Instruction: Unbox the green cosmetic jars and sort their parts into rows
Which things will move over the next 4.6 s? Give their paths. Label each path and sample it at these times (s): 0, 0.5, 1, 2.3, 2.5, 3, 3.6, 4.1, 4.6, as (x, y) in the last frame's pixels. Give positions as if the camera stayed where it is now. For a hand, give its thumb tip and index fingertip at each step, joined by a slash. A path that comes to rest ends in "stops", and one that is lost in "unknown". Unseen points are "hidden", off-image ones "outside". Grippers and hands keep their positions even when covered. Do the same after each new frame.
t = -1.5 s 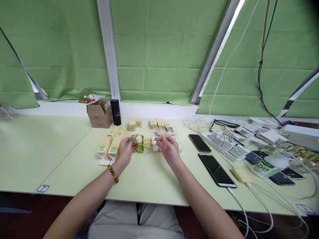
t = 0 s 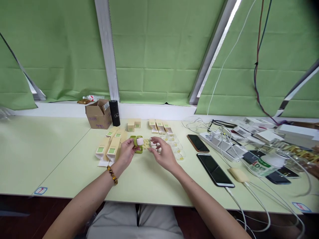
white inner cup: (140, 141) (145, 143) (146, 146) (145, 146) (145, 146) (144, 145) (147, 144) (156, 138) (155, 136)
left hand: (138, 140)/(137, 141) (141, 142)/(140, 141) (145, 146)/(144, 141) (144, 146)/(144, 140) (143, 146)/(145, 140) (142, 145)/(145, 140) (146, 148)/(145, 140) (144, 146)/(141, 137) (141, 144)/(138, 134)
right hand: (151, 147)/(152, 140) (143, 148)/(145, 140) (149, 148)/(146, 140) (146, 149)/(143, 141) (146, 148)/(143, 141) (145, 148)/(142, 141) (147, 146)/(145, 141) (159, 137)/(155, 135) (156, 138)/(156, 131)

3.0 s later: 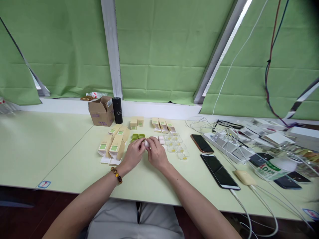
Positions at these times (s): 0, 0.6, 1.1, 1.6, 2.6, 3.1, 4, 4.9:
green jar base: (143, 143) (144, 142) (145, 140) (142, 138) (142, 138) (142, 138) (144, 138) (149, 143)
white inner cup: (147, 143) (150, 142) (159, 136) (159, 135) (164, 151) (164, 152) hidden hidden
left hand: (145, 143)/(148, 139) (148, 147)/(148, 138) (147, 145)/(144, 135) (144, 142)/(140, 132) (143, 142)/(140, 133) (144, 142)/(141, 133) (145, 142)/(142, 136) (146, 146)/(147, 139)
right hand: (148, 146)/(144, 139) (150, 145)/(148, 139) (163, 135)/(158, 134) (160, 137)/(160, 130) (169, 153)/(162, 150) (170, 155)/(163, 152) (146, 147)/(149, 137) (150, 149)/(151, 140)

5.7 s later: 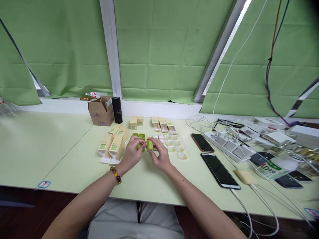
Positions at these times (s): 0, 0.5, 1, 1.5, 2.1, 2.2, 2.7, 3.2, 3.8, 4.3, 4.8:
green jar base: (149, 145) (149, 145) (150, 143) (149, 143) (149, 146) (149, 146) (150, 144) (147, 142) (142, 137) (140, 136) (144, 140)
left hand: (144, 144)/(146, 144) (145, 145)/(146, 146) (147, 147)/(146, 136) (149, 147)/(150, 138) (150, 150)/(152, 142) (150, 150)/(152, 142) (149, 148)/(150, 141) (146, 145)/(147, 138) (142, 141)/(140, 133) (141, 138)/(138, 132) (140, 135)/(145, 142)
right hand: (150, 149)/(148, 140) (150, 150)/(147, 140) (151, 147)/(153, 134) (152, 148)/(150, 139) (154, 146)/(148, 145) (154, 146)/(149, 146) (154, 146)/(151, 148) (154, 148)/(150, 150) (154, 149)/(151, 150) (154, 149)/(152, 149) (151, 148)/(151, 138)

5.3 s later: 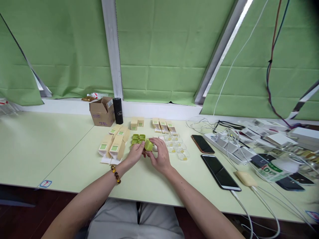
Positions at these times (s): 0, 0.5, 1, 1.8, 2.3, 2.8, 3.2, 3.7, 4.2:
green jar base: (149, 146) (143, 153) (140, 157) (143, 155) stops
cream carton with green label: (141, 122) (141, 122) (141, 122) (141, 122) (141, 122) (141, 122) (144, 123) (150, 122) (152, 141)
left hand: (146, 141)/(148, 151) (137, 140)/(137, 136) (134, 139)/(135, 136) (134, 138)/(135, 135) (137, 134)/(139, 127) (139, 127)/(140, 118) (142, 128)/(144, 122) (147, 125)/(146, 117) (147, 141)/(142, 134)
right hand: (149, 151)/(150, 140) (148, 159)/(139, 149) (144, 160)/(141, 154) (152, 152)/(150, 153) (156, 151)/(151, 146) (153, 149)/(150, 145) (153, 148)/(150, 144) (157, 144)/(157, 137) (147, 149)/(155, 137)

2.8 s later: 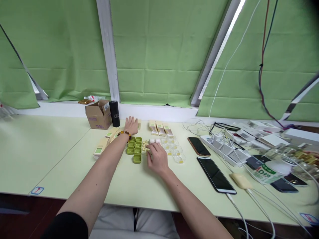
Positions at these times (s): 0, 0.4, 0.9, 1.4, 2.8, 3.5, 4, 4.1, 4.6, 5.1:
cream carton with green label: (139, 124) (140, 126) (145, 125) (145, 146) (140, 146) (141, 146) (141, 147) (141, 147) (139, 147) (136, 146)
left hand: (135, 130)/(137, 120) (138, 130)/(141, 124) (143, 128)/(142, 120) (142, 144)/(137, 138) (137, 150)/(142, 146) (138, 151)/(144, 145) (137, 152)/(141, 143) (137, 152)/(143, 146) (137, 153)/(142, 140) (134, 150)/(138, 137)
right hand: (149, 152)/(145, 148) (148, 151)/(146, 147) (152, 148)/(152, 140) (143, 153)/(151, 140) (148, 154)/(150, 145) (148, 154)/(151, 142) (154, 150)/(155, 142) (156, 149)/(158, 141) (159, 149)/(149, 143) (151, 152)/(147, 148)

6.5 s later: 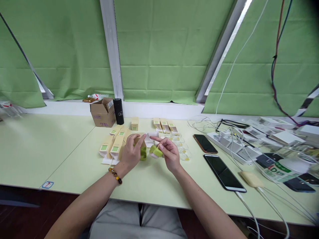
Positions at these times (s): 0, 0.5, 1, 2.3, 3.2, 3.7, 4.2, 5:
cream carton with green label: (141, 141) (142, 141) (137, 138) (143, 136) (148, 137) (148, 136) (146, 138) (149, 136)
green cosmetic jar with clear lid: (157, 152) (153, 150) (159, 169) (155, 160) stops
left hand: (137, 144)/(146, 135) (139, 145)/(148, 137) (135, 143)/(137, 130) (137, 138)/(139, 132) (139, 139)/(141, 133) (145, 145)/(144, 134) (144, 146)/(143, 136) (147, 149)/(144, 134)
right hand: (160, 144)/(161, 148) (155, 144)/(158, 148) (164, 167)/(162, 168) (157, 156)/(154, 158) (150, 140)/(149, 139) (150, 139)/(150, 139) (148, 141)/(150, 139) (152, 138)/(154, 138)

